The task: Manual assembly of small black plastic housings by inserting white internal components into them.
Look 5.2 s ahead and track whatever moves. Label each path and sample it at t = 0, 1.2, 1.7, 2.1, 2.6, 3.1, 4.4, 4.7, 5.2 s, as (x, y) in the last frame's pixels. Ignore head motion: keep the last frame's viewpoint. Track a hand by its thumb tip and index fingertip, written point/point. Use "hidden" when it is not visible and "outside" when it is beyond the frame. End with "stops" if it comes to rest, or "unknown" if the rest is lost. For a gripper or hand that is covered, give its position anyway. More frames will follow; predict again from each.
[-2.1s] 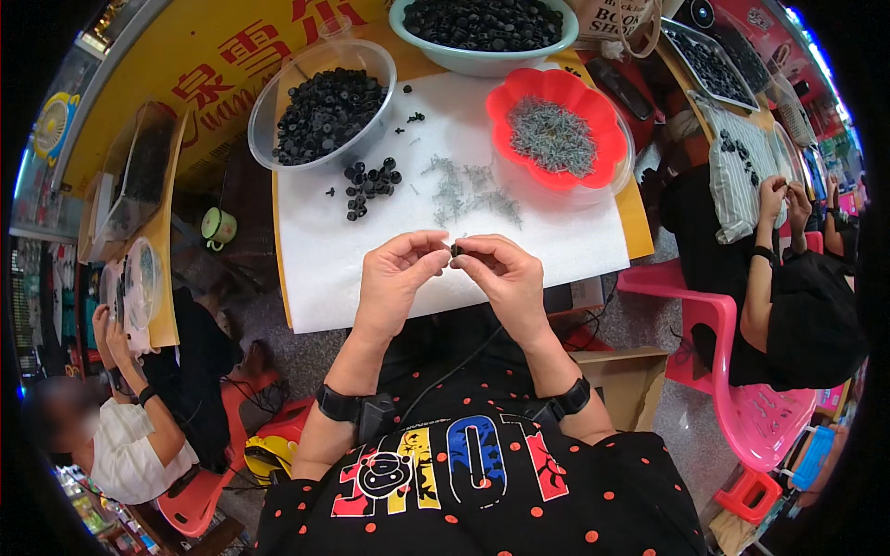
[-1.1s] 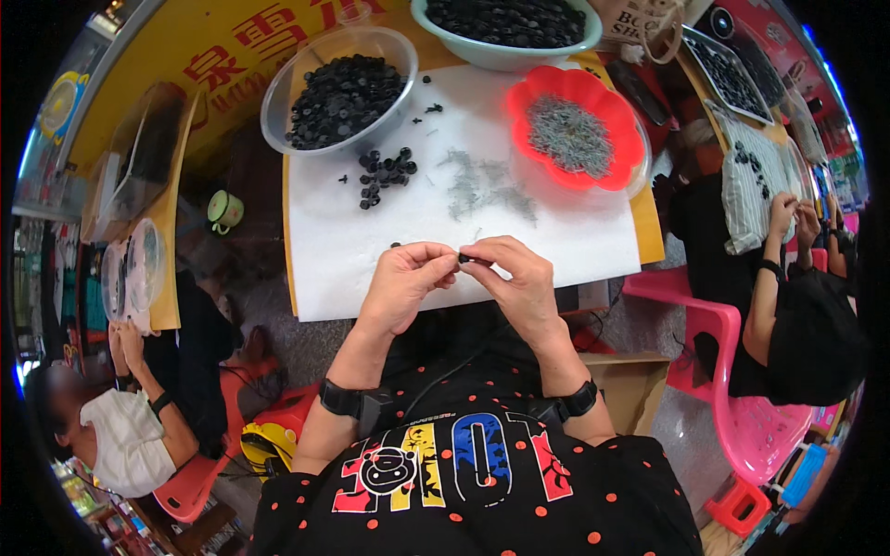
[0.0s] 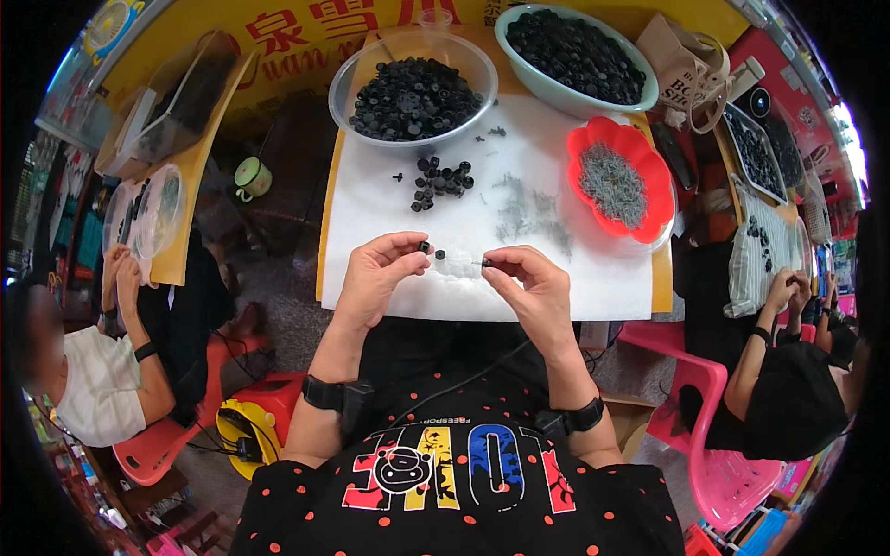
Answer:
small black plastic disc cap: (485, 263) (503, 266) (502, 269) (499, 272) (496, 271) (490, 271) (491, 286) (493, 280) (490, 274)
round black plastic housing: (424, 246) (459, 243) (471, 258) (477, 263) (477, 264) (483, 266) (487, 283) (490, 280) (487, 274)
left hand: (419, 255)/(422, 235) (447, 251)/(456, 226) (459, 258)/(468, 245) (463, 260)/(471, 252) (462, 259)/(472, 255) (466, 263)/(475, 255) (477, 274)/(477, 257) (478, 269)/(477, 255) (476, 264)/(473, 251)
right hand: (487, 270)/(487, 256) (500, 273)/(502, 257) (502, 278)/(508, 260) (500, 278)/(506, 262) (497, 279)/(505, 262) (493, 279)/(500, 265) (483, 296)/(487, 270) (484, 289)/(490, 268) (480, 283)/(485, 262)

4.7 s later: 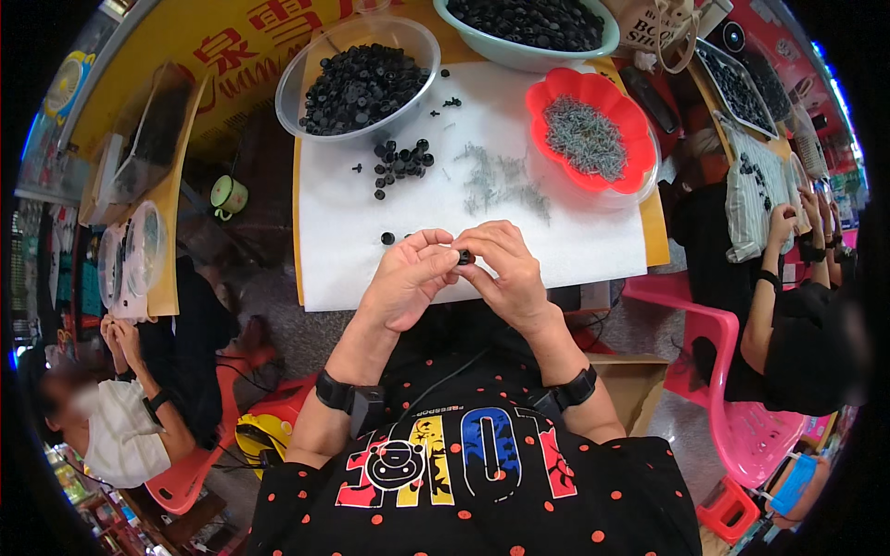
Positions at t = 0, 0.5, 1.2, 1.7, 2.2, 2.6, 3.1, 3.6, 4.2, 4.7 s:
small black plastic disc cap: hidden hidden hidden (424, 167) (480, 200) (506, 242) (521, 237) (505, 241) (498, 248) (505, 238)
left hand: (449, 249)/(448, 234) (446, 244)/(444, 230) (349, 215)/(347, 208) (351, 217)/(350, 212) (354, 216)/(353, 211) (435, 163)/(435, 155) (438, 183)/(435, 172) (485, 242)/(491, 236) (484, 252)/(485, 245) (491, 226)/(488, 217)
right hand: (459, 268)/(461, 245) (454, 262)/(454, 240) (537, 2)/outside (424, 175)/(425, 165) (486, 195)/(471, 186) (516, 240)/(505, 228) (530, 239)/(518, 222) (515, 244)/(504, 229) (503, 255)/(497, 238) (507, 248)/(503, 232)

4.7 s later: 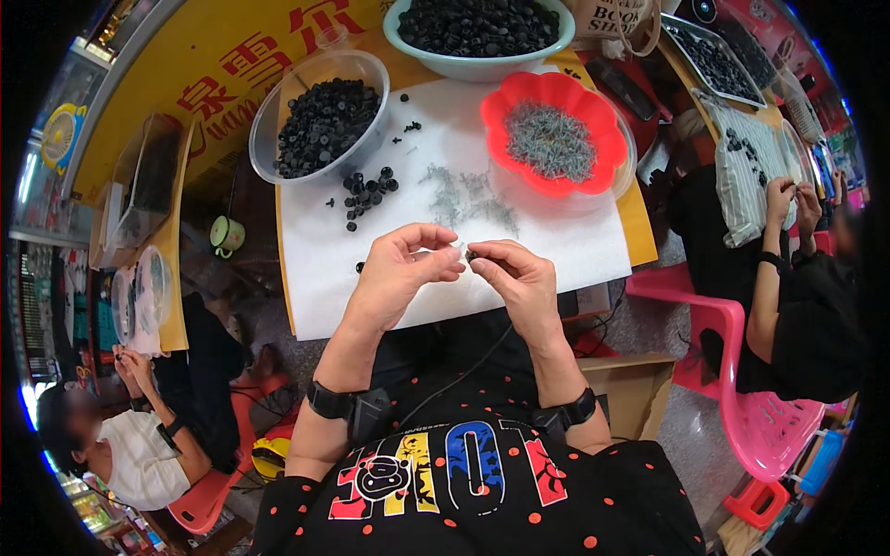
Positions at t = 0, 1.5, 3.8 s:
small black plastic disc cap: (471, 256) (471, 257) (443, 262)
round black plastic housing: hidden (381, 209) (423, 261)
left hand: (452, 247)/(452, 237) (379, 218)/(376, 206) (407, 263)/(418, 246)
right hand: (474, 265)/(469, 249) (473, 262)/(470, 246) (447, 270)/(446, 251)

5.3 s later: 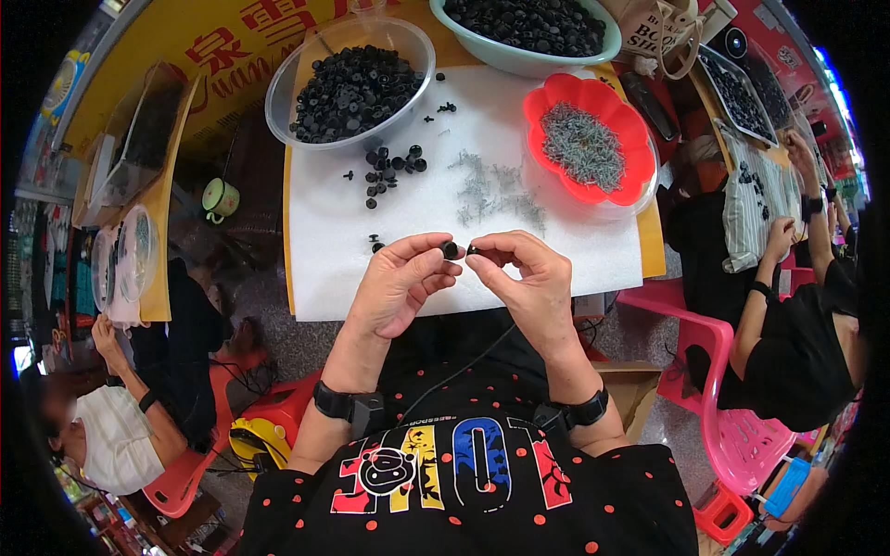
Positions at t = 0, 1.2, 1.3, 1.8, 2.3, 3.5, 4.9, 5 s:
small black plastic disc cap: (471, 250) (461, 260) (460, 261) (466, 268) (465, 268) (467, 262) stops
round black plastic housing: (451, 250) (454, 256) (453, 257) (462, 267) (463, 267) (458, 258) stops
left hand: (434, 250)/(445, 236) (438, 258)/(449, 243) (438, 257)/(449, 242) (448, 262)/(456, 242) (446, 260)/(456, 238) (443, 260)/(454, 244) stops
right hand: (476, 260)/(477, 244) (461, 269)/(466, 241) (458, 272)/(461, 239) (462, 284)/(454, 258) (458, 285)/(455, 258) (472, 270)/(471, 257) stops

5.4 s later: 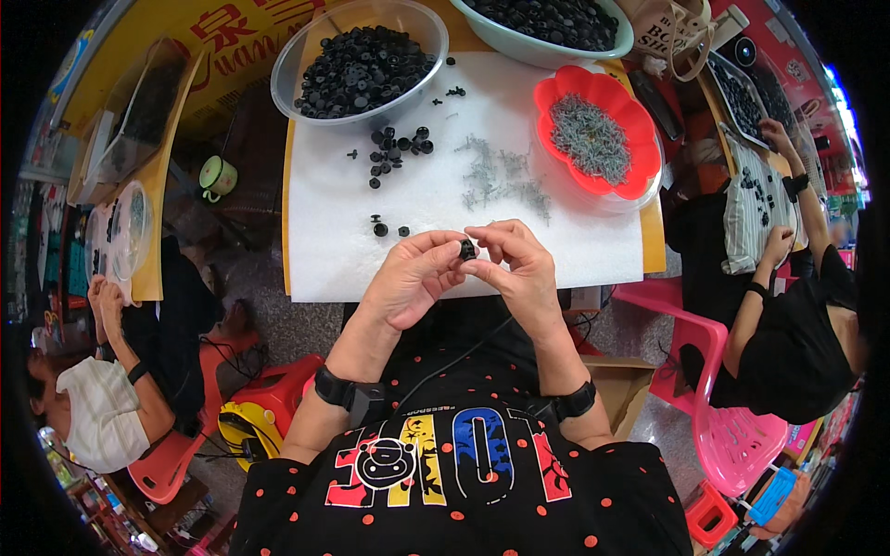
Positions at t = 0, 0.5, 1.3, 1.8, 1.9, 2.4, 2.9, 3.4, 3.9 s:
small black plastic disc cap: (470, 252) (473, 255) (482, 256) (468, 274) (462, 286) (444, 312) (429, 285) (433, 293) (428, 294)
round black plastic housing: (466, 249) (467, 255) (478, 257) (466, 275) (459, 286) (440, 311) (428, 285) (432, 294) (426, 294)
left hand: (449, 242)/(460, 234) (451, 246)/(459, 232) (458, 248)/(467, 230) (449, 271)/(449, 246) (444, 283)/(443, 253) (417, 313)/(426, 284) (414, 300)/(420, 270) (427, 307)/(429, 278) (422, 307)/(427, 279)
right hand: (465, 263)/(470, 233) (463, 271)/(464, 242) (465, 268)/(471, 244) (455, 286)/(457, 264) (450, 297)/(450, 276) (431, 327)/(427, 306) (452, 279)/(440, 266) (449, 279)/(427, 289) (438, 281)/(419, 286)

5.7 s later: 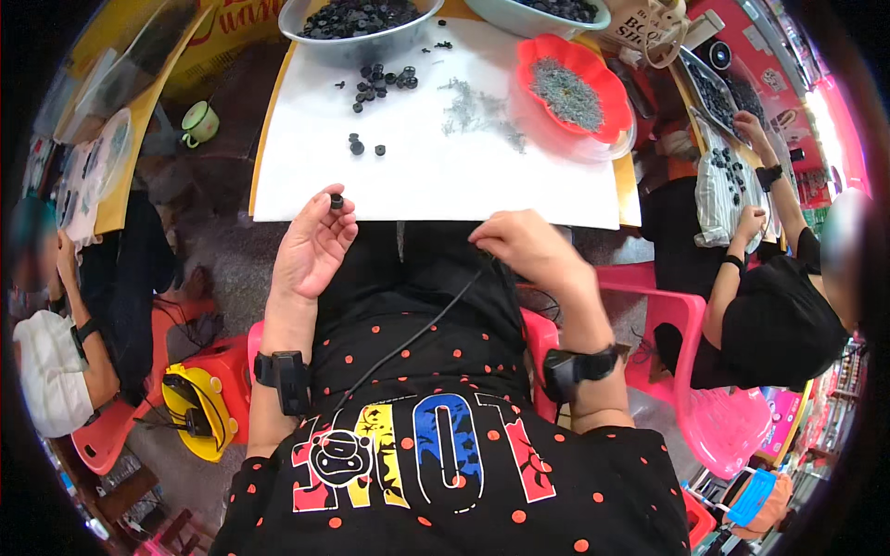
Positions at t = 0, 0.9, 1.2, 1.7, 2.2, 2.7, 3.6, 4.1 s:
small black plastic disc cap: hidden (435, 224) (397, 209) (392, 199) (388, 197) stops
left hand: (321, 196)/(339, 185) (399, 222)/(411, 209) (385, 210)/(387, 195) (374, 199)/(381, 191) (369, 198)/(376, 193) stops
right hand: (483, 242)/(477, 239) (442, 235)/(440, 210) (405, 218)/(400, 178) (398, 211)/(400, 179) (397, 205)/(396, 184) stops

